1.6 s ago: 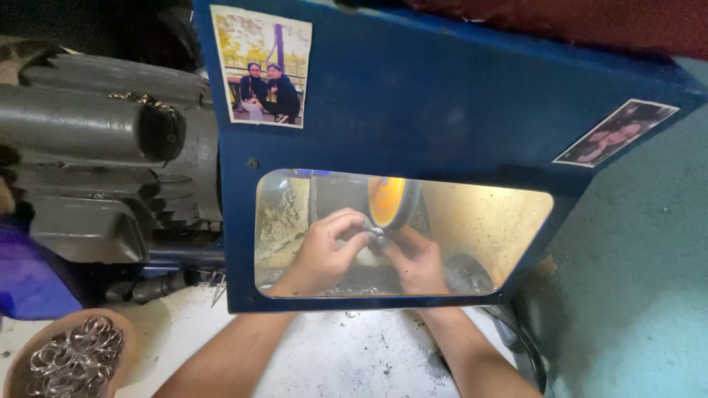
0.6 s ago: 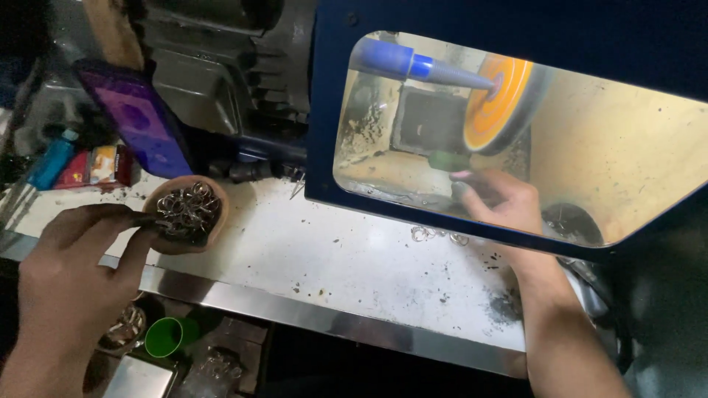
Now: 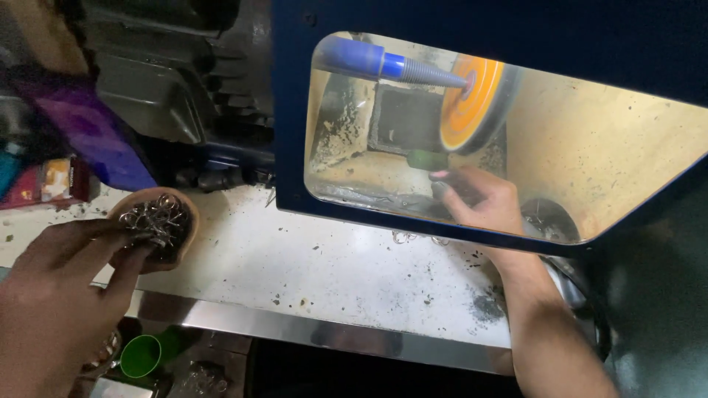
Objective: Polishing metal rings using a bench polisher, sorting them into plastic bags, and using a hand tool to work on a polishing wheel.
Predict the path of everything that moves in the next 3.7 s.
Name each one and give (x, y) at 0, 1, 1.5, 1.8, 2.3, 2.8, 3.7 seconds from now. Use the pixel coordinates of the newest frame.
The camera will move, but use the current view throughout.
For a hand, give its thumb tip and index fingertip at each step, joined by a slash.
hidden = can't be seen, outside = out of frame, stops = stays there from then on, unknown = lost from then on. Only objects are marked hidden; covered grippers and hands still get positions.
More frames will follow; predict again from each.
brown bowl of metal rings: (155, 229) (164, 234) (241, 232) (354, 257) (385, 256) (387, 260) (396, 261)
left hand: (136, 245)/(126, 236) (180, 276)/(130, 216) (236, 281)/(212, 243) (345, 302)/(332, 247) (373, 302)/(363, 239) (373, 306)/(360, 248) (406, 312)/(381, 228)
right hand: (438, 185)/(433, 179) (419, 260)/(416, 244) (439, 273)/(428, 255) (448, 262)/(440, 244) (429, 247)/(422, 226) (456, 275)/(454, 253) (443, 277)/(437, 264)

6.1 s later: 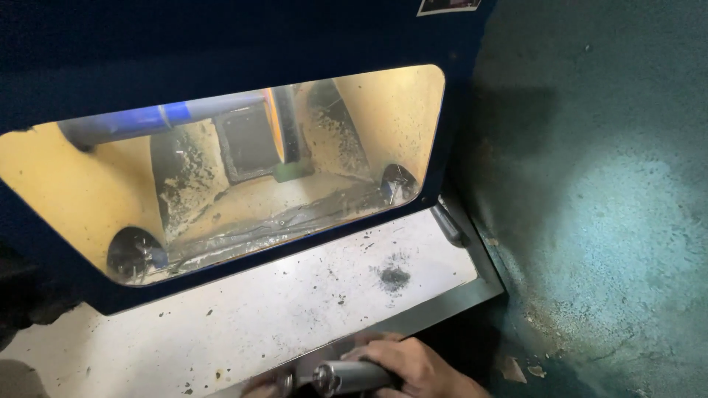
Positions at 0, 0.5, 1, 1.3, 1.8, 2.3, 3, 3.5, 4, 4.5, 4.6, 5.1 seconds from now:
gray rotary tool handpiece: (356, 377) (405, 292) (392, 318) (315, 371) (318, 336) (313, 345) (332, 356) (325, 342) (326, 342) (332, 344) (331, 343) (341, 354)
chuck key with black handle: (448, 226) (448, 226) (448, 226) (448, 226) (455, 217) (361, 311) (371, 324) (373, 316) (376, 307) (374, 307) (375, 290) (388, 252)
small round wheel brush bit: (288, 383) (366, 246) (353, 281) (261, 338) (280, 283) (270, 298) (319, 309) (311, 293) (313, 290) (323, 292) (320, 291) (340, 306)
right hand: (366, 393)/(351, 359) (401, 320)/(403, 289) (396, 341)/(391, 296) (331, 394)/(329, 338) (463, 224)/(462, 205) (355, 328)/(351, 309) (360, 332)/(360, 302) (370, 332)/(376, 302) (387, 328)/(370, 292) (373, 316)/(371, 311) (380, 297)/(383, 291) (349, 301)/(335, 284)

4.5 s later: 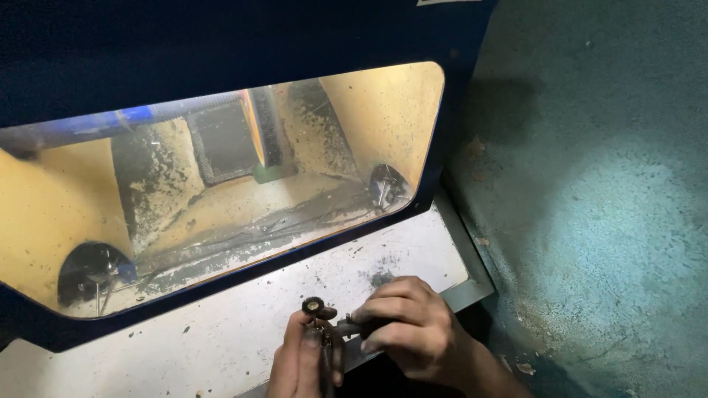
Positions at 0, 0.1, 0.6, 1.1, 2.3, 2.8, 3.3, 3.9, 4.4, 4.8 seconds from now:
gray rotary tool handpiece: (325, 363) (323, 362) (335, 374) (339, 353) (335, 354) (330, 354) (328, 357) stops
chuck key with black handle: (370, 326) (370, 306) (373, 263) stops
small round wheel brush bit: (313, 305) (310, 305) (333, 327) hidden hidden hidden hidden hidden hidden hidden
black cylindrical polishing bit: hidden hidden hidden hidden (400, 259) (396, 269) (368, 313) (358, 319) (355, 314) (347, 320)
left hand: (309, 329)/(336, 318) (309, 328)/(336, 318) (331, 340)/(354, 348) (334, 340)/(359, 346) (326, 339)/(354, 341) (324, 338)/(349, 340) (355, 355)/(347, 338) (354, 355)/(349, 338) (355, 357)/(352, 340) (338, 354)/(354, 343)
right hand: (369, 338)/(368, 332) (375, 314)/(379, 308) (346, 328)/(329, 306) (434, 196)/(433, 186) (407, 274)/(410, 247) (401, 284)/(398, 253) (365, 320)/(370, 302) (354, 325)/(366, 313) (353, 326)/(359, 304) (342, 328)/(344, 315)

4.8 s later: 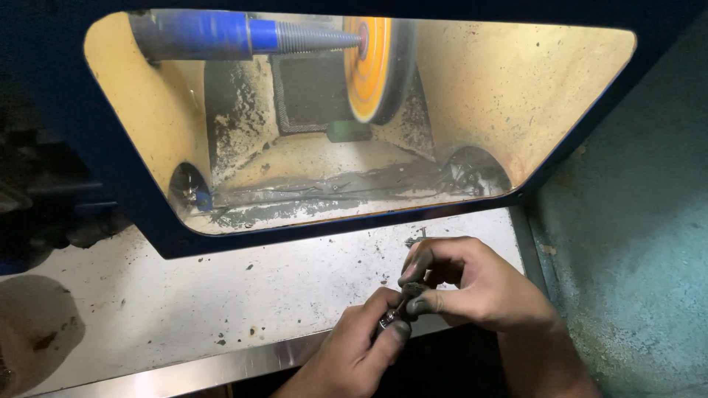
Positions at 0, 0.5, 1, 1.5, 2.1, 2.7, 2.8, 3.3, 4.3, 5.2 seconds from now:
gray rotary tool handpiece: (386, 326) (356, 338) (357, 341) (361, 338) (380, 335) (393, 336) (397, 339) (400, 339) (433, 309) (434, 209)
chuck key with black handle: (420, 240) (442, 250) (406, 308) (410, 308) (423, 316) (429, 324) (430, 325) (427, 330) (433, 246) (433, 246)
black cylindrical polishing bit: (413, 292) (351, 275) (349, 276) (356, 277) (372, 282) (389, 289) (396, 291) (403, 292) (365, 253) (385, 178)
left hand: (403, 322)/(413, 315) (353, 284)/(377, 313) (352, 284)/(377, 300) (360, 286)/(381, 306) (376, 301)/(402, 269) (391, 306)/(418, 287) (394, 307)/(419, 288) (398, 311)/(414, 306) (388, 287)/(398, 262) outside
right hand: (407, 298)/(409, 286) (447, 270)/(446, 237) (423, 317)/(421, 295) (428, 313)/(422, 297) (423, 340)/(429, 297) (428, 338)/(430, 315) (436, 331)/(429, 309) (424, 342)/(429, 313) (458, 325)/(455, 290) unknown

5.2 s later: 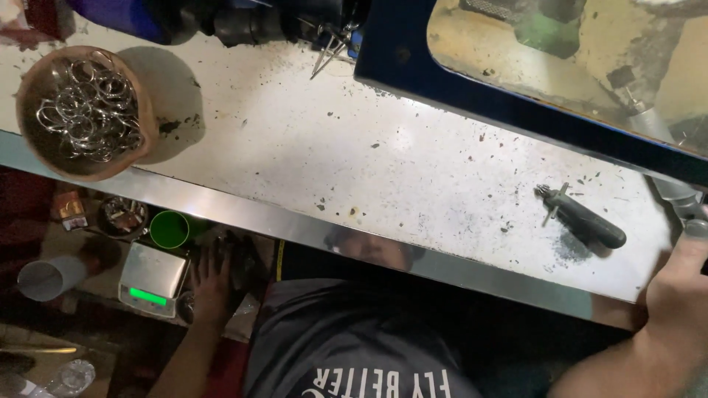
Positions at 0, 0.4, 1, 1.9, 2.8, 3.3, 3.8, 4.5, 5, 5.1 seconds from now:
gray rotary tool handpiece: (642, 169) (664, 130) (659, 133) (665, 132) (660, 126) outside stops
chuck key with black handle: (584, 219) (584, 219) (584, 219) (584, 219) (584, 219) (584, 219) (635, 209) outside stops
black cylindrical polishing bit: (608, 103) (633, 73) (634, 72) (638, 67) (636, 65) (655, 64) stops
bunch of clear zip bags: (241, 315) (241, 315) (243, 284) (221, 279) (473, 159) (448, 169) (443, 164) (393, 148) (397, 156) (397, 156)
clear zip bag full of rings: hidden hidden hidden hidden hidden (563, 163) (563, 163) (563, 163) (592, 187) (608, 185)
left hand: (246, 289)/(229, 246) (230, 286)/(227, 245) (233, 304)/(225, 243) (219, 268)/(216, 235) (494, 179)/(546, 73) (399, 290)/(430, 202) (372, 217)/(386, 189) (389, 200)/(404, 195) (359, 219)/(346, 124) (361, 214)/(350, 118)

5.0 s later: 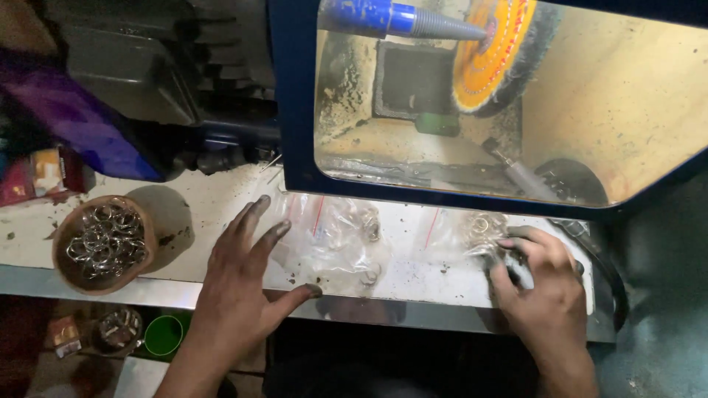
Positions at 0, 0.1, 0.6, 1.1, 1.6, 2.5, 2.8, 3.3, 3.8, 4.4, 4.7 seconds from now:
bunch of clear zip bags: (332, 238) (332, 238) (338, 242) (350, 253) (336, 241) (324, 225) (352, 230) (282, 196) (226, 179) (231, 204) (231, 204)
clear zip bag full of rings: (470, 234) (475, 232) (475, 232) (475, 232) (475, 232) (475, 232) (475, 232) (459, 233) (456, 236) (465, 246) (474, 249)
left hand: (314, 292)/(289, 224) (317, 288)/(293, 218) (285, 263)/(292, 251) (284, 230)/(273, 208) (330, 308)/(311, 227) (298, 238)/(305, 224) (359, 272)/(372, 215) (365, 242)/(371, 197) (282, 228)/(283, 197) (438, 281)/(455, 214) (434, 283)/(454, 215)
right hand: (501, 261)/(510, 241) (477, 270)/(501, 249) (384, 266)/(381, 245) (427, 277)/(434, 269) (393, 266)/(386, 233) (345, 238)/(333, 197) (371, 254)/(376, 227) (469, 255)/(475, 211) (460, 264)/(482, 216) (481, 269)/(489, 227) (501, 266)/(523, 250)

